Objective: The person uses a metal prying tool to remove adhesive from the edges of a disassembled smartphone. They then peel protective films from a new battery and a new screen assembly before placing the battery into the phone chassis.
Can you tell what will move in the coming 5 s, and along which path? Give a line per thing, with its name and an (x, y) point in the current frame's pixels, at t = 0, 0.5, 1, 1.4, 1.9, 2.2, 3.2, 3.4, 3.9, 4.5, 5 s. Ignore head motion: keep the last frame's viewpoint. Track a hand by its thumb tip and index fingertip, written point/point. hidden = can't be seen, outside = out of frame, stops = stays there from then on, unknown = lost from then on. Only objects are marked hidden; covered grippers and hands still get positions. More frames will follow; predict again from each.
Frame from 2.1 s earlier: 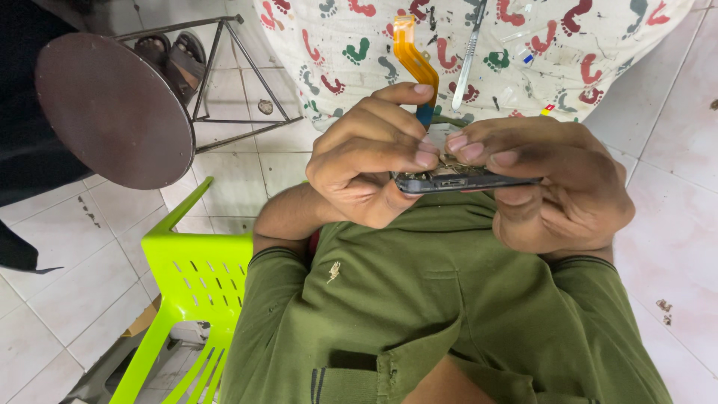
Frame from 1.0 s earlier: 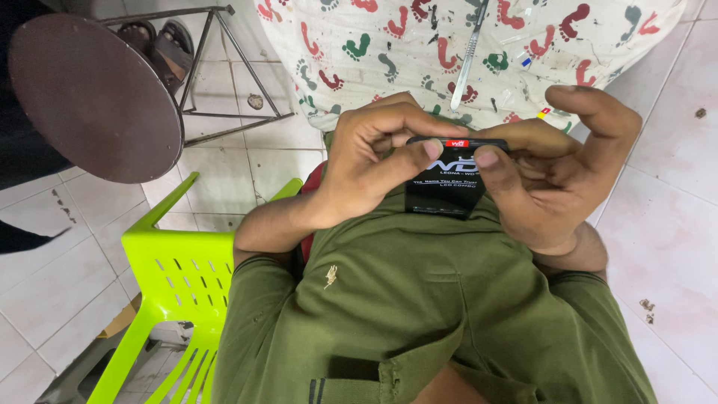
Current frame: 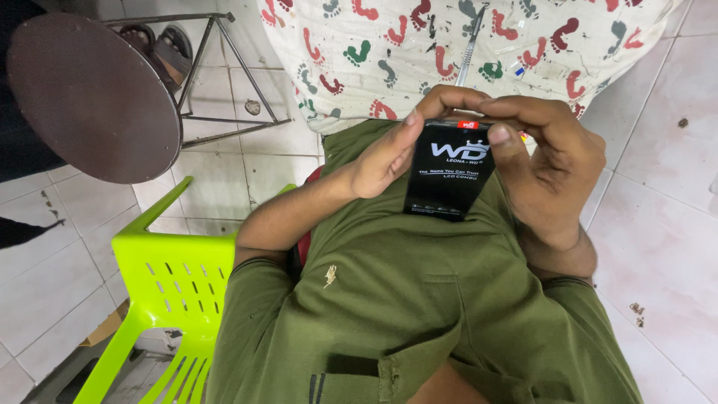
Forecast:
grey phone chassis: (449, 123) (453, 131) (454, 132) (443, 110) (441, 98) (431, 85) (378, 46) (364, 46) (359, 44) (369, 46) (381, 48)
black screen assembly with pink backing: (451, 169) (451, 176) (457, 177) (449, 152) (478, 105) (531, 82) (645, 160) (641, 152) (641, 139) (632, 124) (616, 110)
left hand: (413, 115)/(472, 107) (408, 126)/(488, 88) (409, 104)/(491, 72) (440, 108)/(478, 53) (446, 87)/(469, 5) (433, 69)/outside outside outside outside outside outside
right hand: (498, 126)/(501, 108) (483, 135)/(499, 128) (471, 168)/(511, 134) (431, 163)/(512, 59) (450, 148)/(539, 29) (487, 133)/(591, 33) outside/(640, 76) outside/(629, 65) outside/(574, 87) (714, 175)/(577, 71) (711, 154)/(551, 45)

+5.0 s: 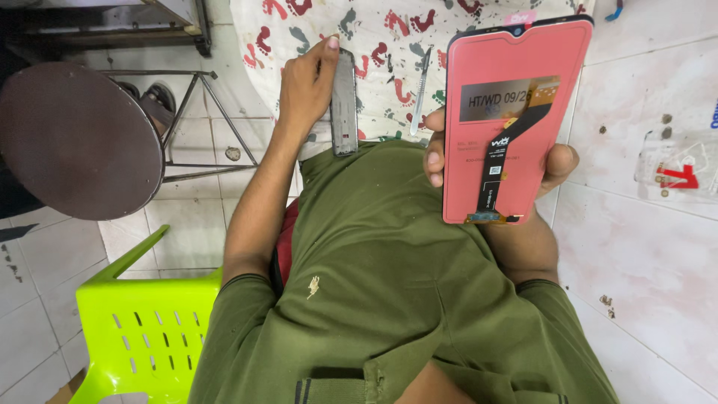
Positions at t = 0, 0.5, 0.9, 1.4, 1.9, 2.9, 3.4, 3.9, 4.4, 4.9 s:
grey phone chassis: (344, 103) (346, 93) (351, 98) (337, 84) (337, 84) (337, 84) (337, 84) (337, 84) (343, 81) (341, 68)
black screen assembly with pink backing: (510, 126) (470, 74) (440, 76) (384, 101) outside hidden hidden hidden hidden hidden
left hand: (334, 44)/(334, 39) (353, 56)/(335, 10) (348, 62)/(341, 27) (363, 97)/(373, 103) (180, 3)/outside unknown
right hand: (576, 151)/(459, 85) (530, 72)/(436, 8) (445, 88)/(423, 10) (381, 133)/(372, 35) (454, 55)/outside (468, 29)/outside (472, 32)/outside (474, 40)/(487, 7) (473, 35)/(487, 5) (475, 29)/(487, 0)

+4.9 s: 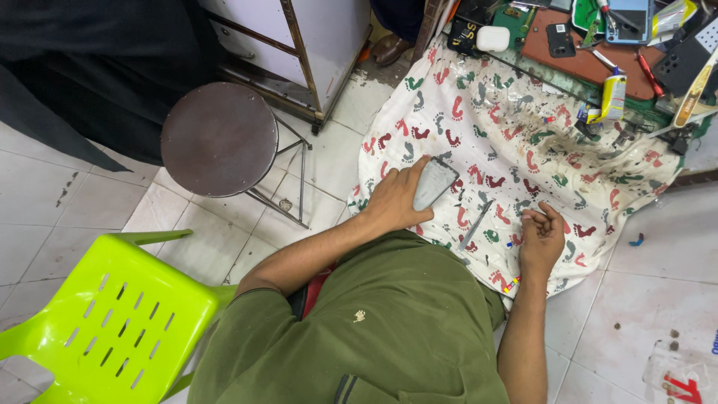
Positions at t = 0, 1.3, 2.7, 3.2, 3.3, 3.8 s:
grey phone chassis: (431, 185) hidden (521, 41) stops
left hand: (426, 213)/(423, 155) (535, 47)/(526, 23) (424, 203)/(427, 196) (425, 198)/(428, 192) (428, 198)/(431, 192) (428, 204)/(432, 200)
right hand: (528, 211)/(542, 198) (534, 201)/(542, 188) (517, 209)/(522, 201) (521, 207)/(526, 198) (525, 205)/(530, 196) (535, 212)/(541, 203)

